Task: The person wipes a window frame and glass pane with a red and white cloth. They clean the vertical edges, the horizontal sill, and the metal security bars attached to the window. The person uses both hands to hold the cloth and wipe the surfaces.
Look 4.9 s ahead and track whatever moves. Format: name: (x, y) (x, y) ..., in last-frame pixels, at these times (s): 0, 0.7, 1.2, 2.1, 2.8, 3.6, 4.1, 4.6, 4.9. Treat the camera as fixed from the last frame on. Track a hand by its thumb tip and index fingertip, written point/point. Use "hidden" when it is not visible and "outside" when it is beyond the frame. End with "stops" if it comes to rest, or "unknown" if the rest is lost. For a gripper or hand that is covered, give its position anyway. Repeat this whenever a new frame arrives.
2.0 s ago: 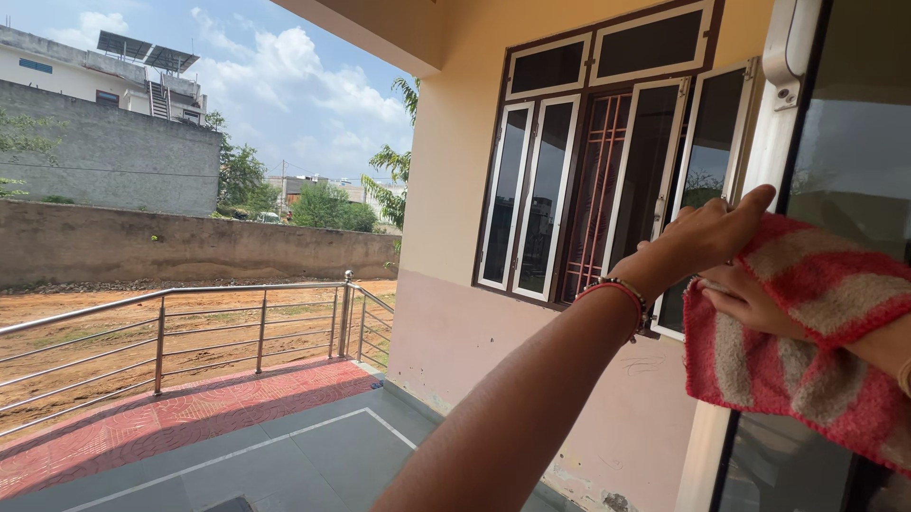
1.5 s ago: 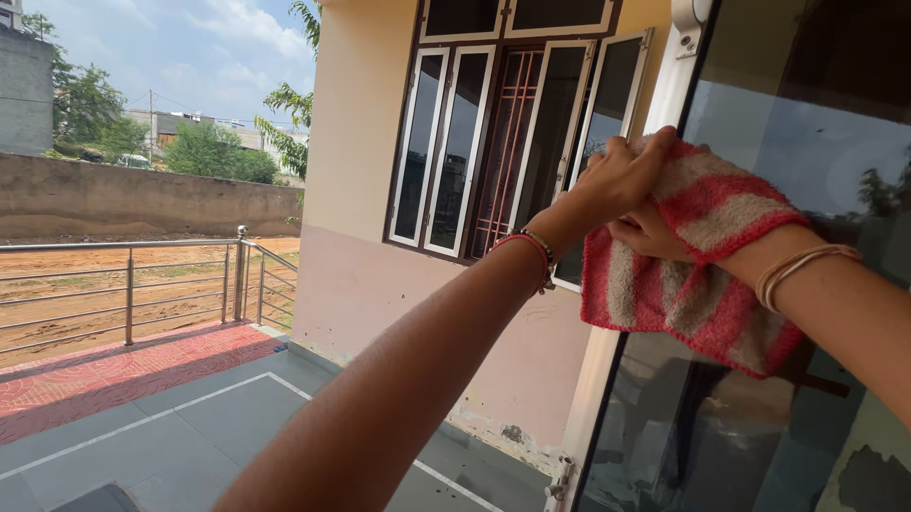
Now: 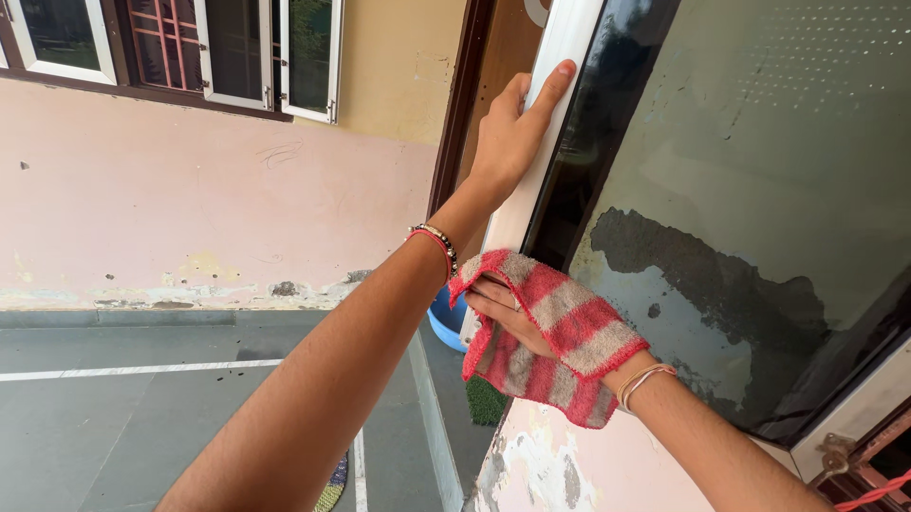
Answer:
red and white striped cloth: (548, 334) (563, 304) (540, 395) (618, 400) (751, 248) (806, 80) (588, 73) (680, 158) outside
white-framed glass window sash: (726, 185) (733, 186) (730, 177) (690, 209) (734, 139) (767, 93) (749, 98) (744, 103) (712, 98)
left hand: (563, 74)/(543, 119) (536, 126)/(530, 155) (528, 127)/(503, 171) (508, 129)/(490, 170) (497, 122)/(483, 167) (498, 133)/(481, 175) (494, 130)/(486, 165) (484, 123)/(485, 170) (480, 123)/(481, 169)
right hand: (488, 313)/(468, 299) (519, 278)/(502, 246) (520, 368)/(514, 332) (587, 375)/(613, 343) (672, 234)/(815, 176) (729, 96)/outside (564, 13)/outside (647, 114)/(681, 59) outside

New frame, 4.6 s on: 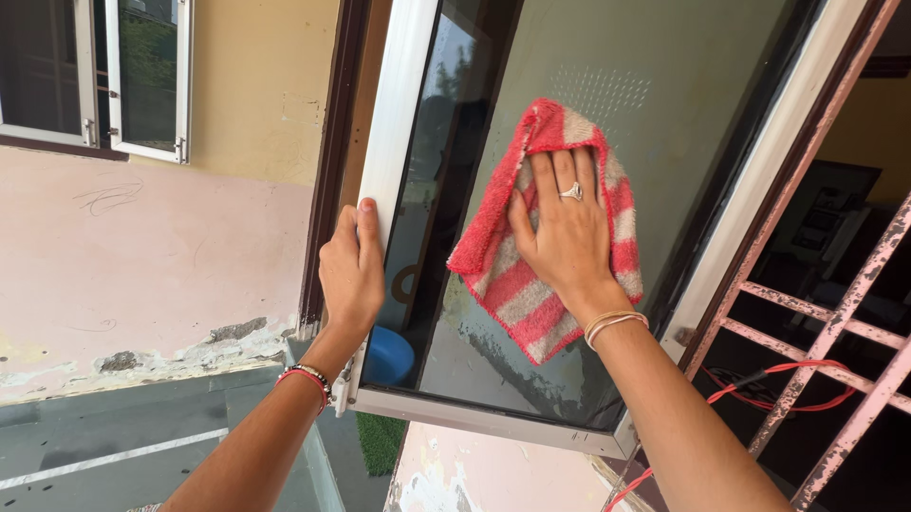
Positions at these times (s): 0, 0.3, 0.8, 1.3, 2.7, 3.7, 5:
red and white striped cloth: (547, 230) (694, 163) (651, 290) (661, 311) (867, 129) (728, 288) (663, 371)
white-framed glass window sash: (584, 178) (559, 172) (553, 176) (541, 167) (506, 174) (494, 181) (494, 181)
left hand: (364, 202)/(369, 245) (360, 201)/(365, 244) (354, 205)/(360, 247) (395, 188)/(354, 150) (776, 105)/(791, 16) (765, 100)/(732, 83) (742, 131)/(772, 39)
right hand: (515, 193)/(536, 148) (686, 128)/(739, 80) (627, 264)/(738, 234) (650, 290)/(726, 249) (893, 76)/outside (696, 289)/(723, 228) (654, 357)/(695, 315)

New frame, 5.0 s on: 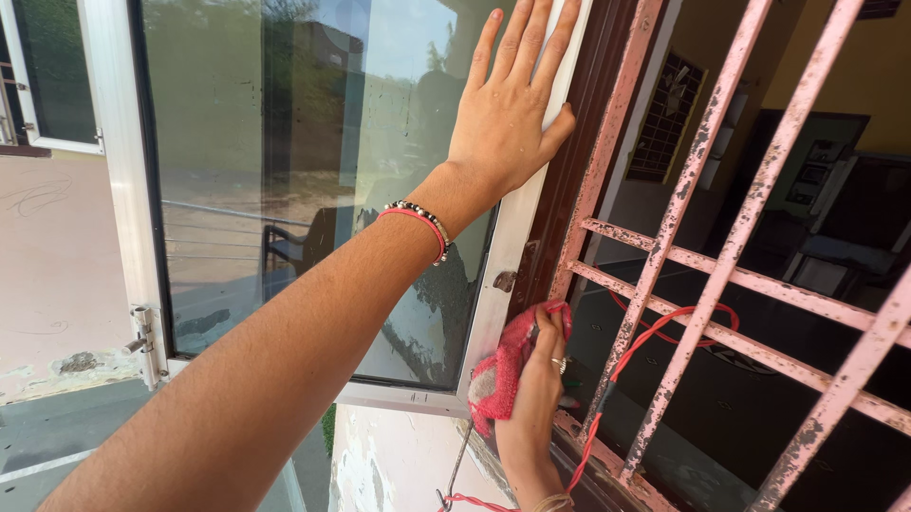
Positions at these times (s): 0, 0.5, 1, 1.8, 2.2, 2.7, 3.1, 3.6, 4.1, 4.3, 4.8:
red and white striped cloth: (512, 363) (621, 283) (702, 240) (790, 116) (676, 243) (754, 117) (725, 137) (693, 159) (656, 182) (619, 144) (583, 214)
left hand: (567, 106)/(569, 2) (566, 103)/outside (575, 85)/outside (588, 76)/outside (587, 71)/outside (587, 82)/outside (589, 90)/outside (585, 78)/outside (601, 45)/outside (592, 21)/outside unknown
right hand: (505, 349)/(543, 302) (734, 212)/(756, 201) (687, 180)/(793, 124) (805, 25)/outside (664, 208)/(699, 130) (747, 64)/outside unknown

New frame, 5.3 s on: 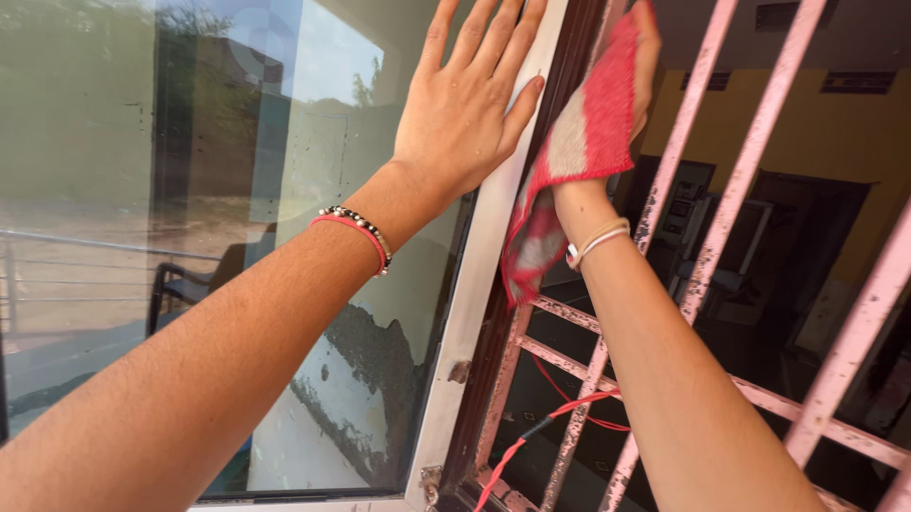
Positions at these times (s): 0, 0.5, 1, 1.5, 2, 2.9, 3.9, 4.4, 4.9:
red and white striped cloth: (576, 156) outside (863, 300) outside outside outside outside outside outside
left hand: (537, 79)/outside (752, 99)/(740, 35) (787, 91)/(755, 102) (801, 126)/(774, 125) (783, 143)/(766, 136) (790, 138)/(771, 130) (798, 136)/(784, 125) (799, 153)/(782, 139) (810, 182)/(776, 148)
right hand: (620, 81)/(684, 19) outside (863, 220)/outside (907, 152)/outside outside outside outside outside outside

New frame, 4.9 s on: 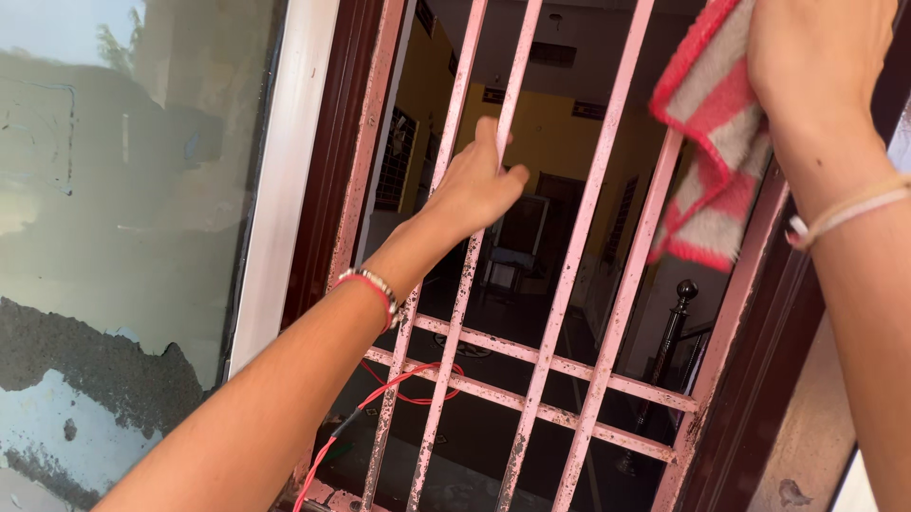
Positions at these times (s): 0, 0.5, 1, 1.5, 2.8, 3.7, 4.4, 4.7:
red and white striped cloth: (719, 128) (586, 218) (538, 292) (531, 333) (422, 488) outside outside outside
left hand: (522, 169)/(500, 140) (649, 125)/(624, 132) (547, 194)/(527, 200) (485, 224)/(453, 188) (443, 274)/(433, 217) (471, 270)/(459, 254) (458, 257)/(455, 274) (465, 265)/(457, 249)
right hand: outside (677, 85)/(641, 78) (649, 182)/(639, 165) (490, 328)/(507, 282) (435, 442)/(439, 441) outside outside outside

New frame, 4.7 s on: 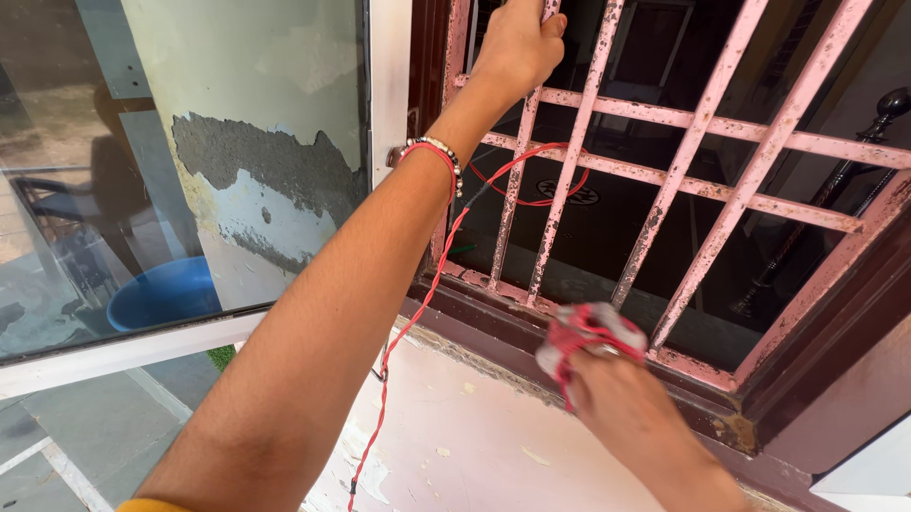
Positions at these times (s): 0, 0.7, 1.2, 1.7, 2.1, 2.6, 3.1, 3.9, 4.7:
red and white striped cloth: (588, 348) (463, 316) (553, 366) (482, 331) (482, 327) (640, 377) (655, 253) (622, 271) (588, 296)
left hand: (557, 20)/(548, 1) (543, 19)/outside (530, 24)/outside (519, 31)/outside (514, 28)/outside (549, 60)/(522, 0) (668, 115)/(644, 105) (651, 123)/(627, 113) (657, 121)/(626, 121)
right hand: (579, 382)/(584, 379) (401, 331)/(417, 287) (532, 381)/(537, 340) (443, 334)/(448, 305) (445, 330)/(446, 302) (656, 356)/(658, 346) (643, 226)/(713, 213) (647, 217)/(656, 221) (550, 302)/(570, 291)

